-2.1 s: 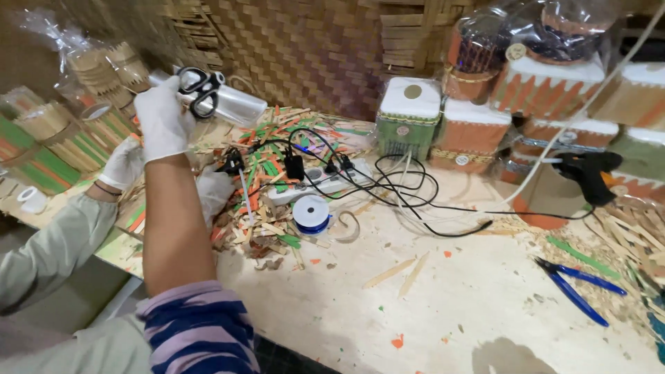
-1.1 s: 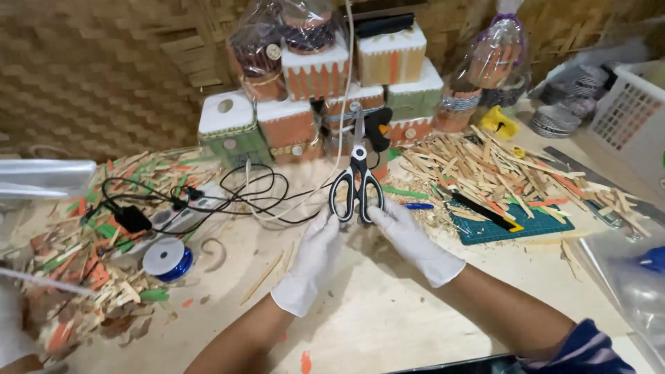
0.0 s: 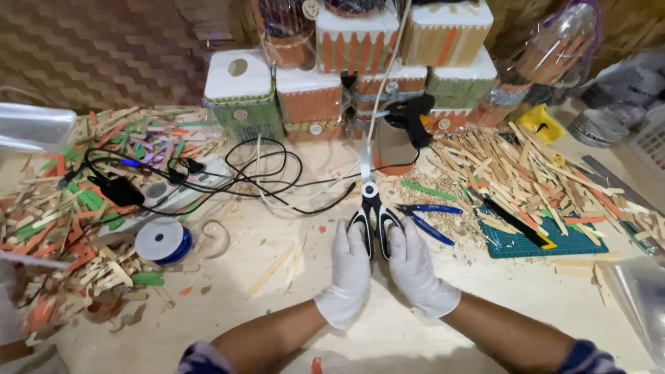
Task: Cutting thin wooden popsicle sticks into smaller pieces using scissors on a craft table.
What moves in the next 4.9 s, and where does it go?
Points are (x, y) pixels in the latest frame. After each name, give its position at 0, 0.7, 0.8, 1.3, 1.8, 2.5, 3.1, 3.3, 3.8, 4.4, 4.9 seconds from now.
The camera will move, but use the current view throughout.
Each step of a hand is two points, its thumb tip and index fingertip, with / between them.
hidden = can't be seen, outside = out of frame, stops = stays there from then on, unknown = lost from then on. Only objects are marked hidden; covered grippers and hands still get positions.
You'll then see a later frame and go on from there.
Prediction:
black and white scissors: (371, 201) (372, 200) (368, 210) (367, 199) (363, 204) (343, 214) (397, 243) (439, 215) (589, 168) (544, 174) (576, 188)
left hand: (347, 225)/(341, 216) (348, 230)/(346, 221) (338, 235)/(339, 224) (341, 227)/(345, 224) (343, 230)/(342, 223) (342, 260)/(340, 257) (379, 296)/(370, 277) (367, 282)/(364, 262) (368, 256)/(371, 250) (366, 249)/(373, 246) (367, 248)/(371, 247)
right hand: (401, 232)/(401, 226) (398, 240)/(399, 225) (402, 238)/(398, 230) (381, 247)/(388, 226) (379, 238)/(379, 234) (386, 275)/(381, 239) (374, 283)/(373, 245) (409, 247)/(419, 228) (577, 183)/(599, 196) (581, 196)/(574, 186) (586, 210)/(605, 212)

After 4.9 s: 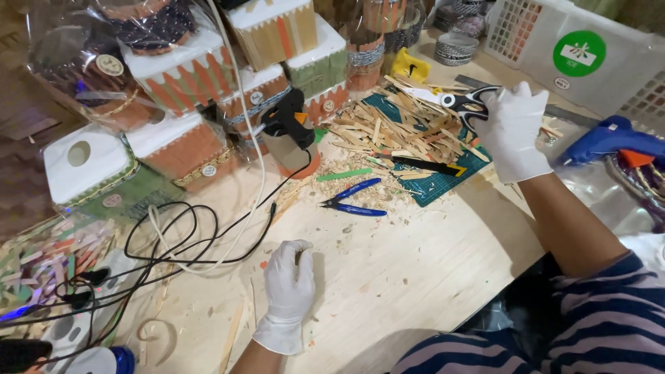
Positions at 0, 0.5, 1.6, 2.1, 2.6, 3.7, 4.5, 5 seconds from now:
black and white scissors: (455, 102) (405, 104) (442, 73) (340, 219) (351, 202) (391, 144) (355, 219) (344, 263)
wooden popsicle stick: hidden hidden hidden (329, 258) (326, 280) (325, 258) (282, 262) (311, 274)
left hand: (303, 252)/(307, 249) (306, 253)/(309, 252) (315, 251)/(313, 250) (317, 253)/(311, 261) (324, 256)/(308, 253) (322, 271)/(303, 277) (294, 269)/(299, 268) (311, 279)/(317, 286)
right hand: (471, 118)/(486, 112) (426, 123)/(426, 125) (398, 121)/(413, 106) (328, 261)/(331, 240) (329, 249)/(333, 230) (397, 145)/(400, 137) (345, 240)/(349, 223) (342, 305)/(347, 268)

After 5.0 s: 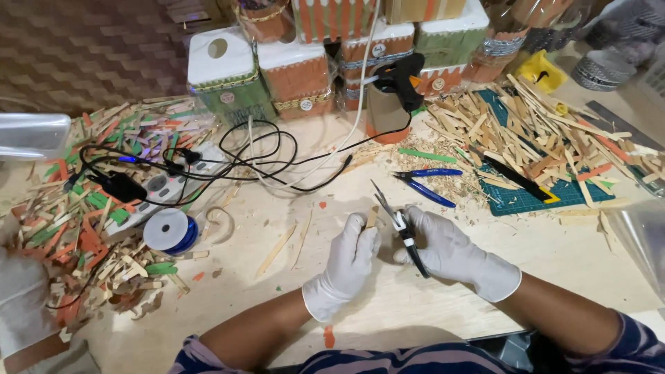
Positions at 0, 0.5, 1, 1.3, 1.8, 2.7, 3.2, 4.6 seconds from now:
black and white scissors: (402, 229) (396, 236) (399, 237) (398, 237) (399, 238) (423, 222) (401, 232) (398, 235)
wooden popsicle stick: (372, 223) (377, 229) (380, 233) (382, 249) (384, 248) (370, 223) (372, 212) (380, 247)
left hand: (370, 228)/(373, 235) (379, 236)/(375, 252) (383, 239)/(378, 259) (384, 240)/(381, 258) (387, 241)/(391, 254) (372, 229)/(377, 242) (374, 220)/(380, 229) (387, 231)/(380, 240)
right hand: (386, 262)/(401, 235) (384, 264)/(383, 244) (392, 265)/(397, 254) (392, 265)/(396, 253) (392, 266)/(402, 261) (414, 248)/(412, 241) (394, 262)/(402, 257) (395, 267)/(392, 251)

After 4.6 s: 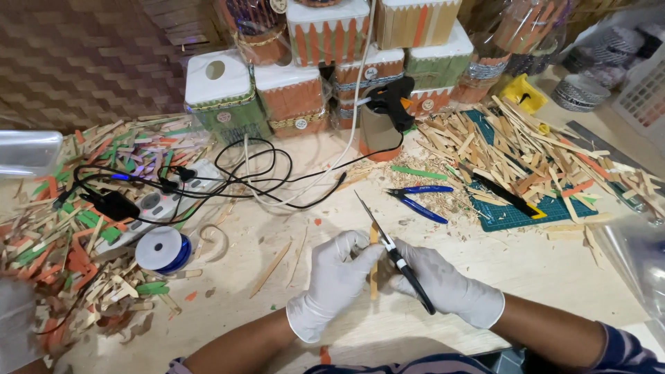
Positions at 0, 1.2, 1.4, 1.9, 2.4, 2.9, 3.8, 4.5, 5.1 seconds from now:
black and white scissors: (392, 249) (415, 219) (411, 218) (386, 231) (438, 207) (412, 225) (395, 249) stops
wooden popsicle stick: (374, 262) (380, 242) (383, 240) (385, 221) (386, 202) (348, 216) (377, 251) (378, 256) (378, 257)
left hand: (380, 246)/(374, 255) (380, 246)/(377, 249) (383, 246)/(377, 249) (374, 244)/(370, 246) (353, 216)/(316, 186) (362, 219)/(352, 211) (382, 245)/(375, 249) stops
right hand: (389, 282)/(386, 265) (394, 242)/(401, 233) (395, 238)/(404, 229) (395, 242)/(401, 225) (401, 223)/(414, 212) (388, 246)/(399, 240) (384, 279)/(391, 269) (382, 276)/(396, 272) (376, 277)/(393, 273)

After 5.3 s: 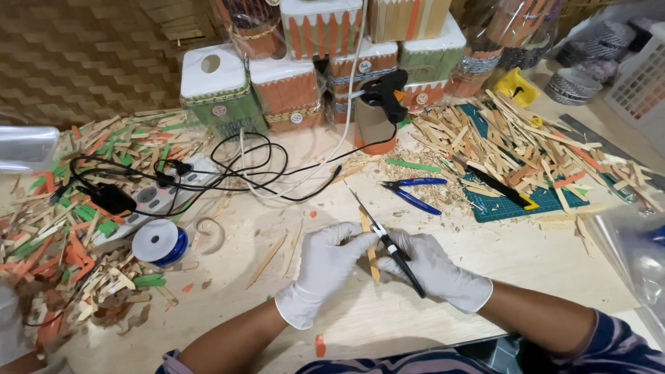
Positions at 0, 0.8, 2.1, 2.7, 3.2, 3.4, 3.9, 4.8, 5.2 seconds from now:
black and white scissors: (384, 238) (383, 240) (388, 239) (385, 247) (387, 247) (388, 244) (389, 246) (384, 244) (402, 217)
wooden popsicle stick: (370, 245) (372, 249) (362, 219) (366, 252) (373, 256) (372, 256) (371, 258) (357, 231) (356, 229)
left hand: (375, 239)/(370, 241) (380, 242)/(371, 231) (364, 227)/(360, 227) (370, 237)/(362, 245) (372, 239)/(354, 260) (373, 236)/(348, 260) (373, 234)/(348, 257) (363, 225)/(348, 243) (360, 221)/(360, 231)
right hand: (370, 263)/(384, 258) (373, 267)/(385, 258) (377, 269)/(387, 264) (378, 277)/(385, 270) (381, 275)/(388, 266) (382, 272)/(390, 268) (387, 272)/(391, 270) (372, 261)/(387, 263) (387, 230)/(402, 225)

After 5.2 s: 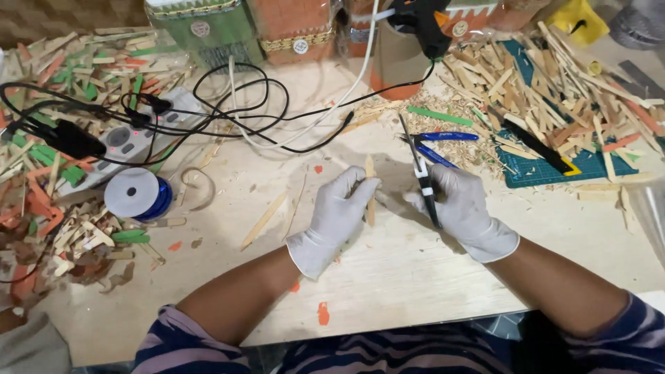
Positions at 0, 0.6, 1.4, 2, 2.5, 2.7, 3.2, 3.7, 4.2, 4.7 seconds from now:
black and white scissors: (423, 179) (430, 179) (428, 174) (450, 162) (432, 176) (437, 184) (463, 157) (423, 185) (403, 210) (401, 219)
wooden popsicle stick: (370, 191) hidden hidden (351, 218) stops
long wooden popsicle stick: (264, 219) (264, 219) (346, 201) (364, 172) (390, 195) (398, 205) (402, 195) (346, 138) (372, 155) (391, 161)
left hand: (374, 181)/(373, 192) (332, 188)/(333, 176) (347, 228)/(336, 220) (361, 187)/(366, 176) (373, 210)/(385, 204) (380, 218)/(390, 215) (377, 211)/(377, 204) (349, 173)/(351, 171) (356, 193)/(348, 169) (376, 214)/(368, 200)
right hand: (404, 192)/(421, 188) (409, 189)/(428, 185) (424, 178)/(439, 180) (421, 177)/(442, 169) (408, 208)/(414, 203) (407, 209)/(407, 201) (427, 181)/(431, 198) (406, 210)/(409, 212) (392, 243)/(394, 227) (394, 250)/(384, 226)

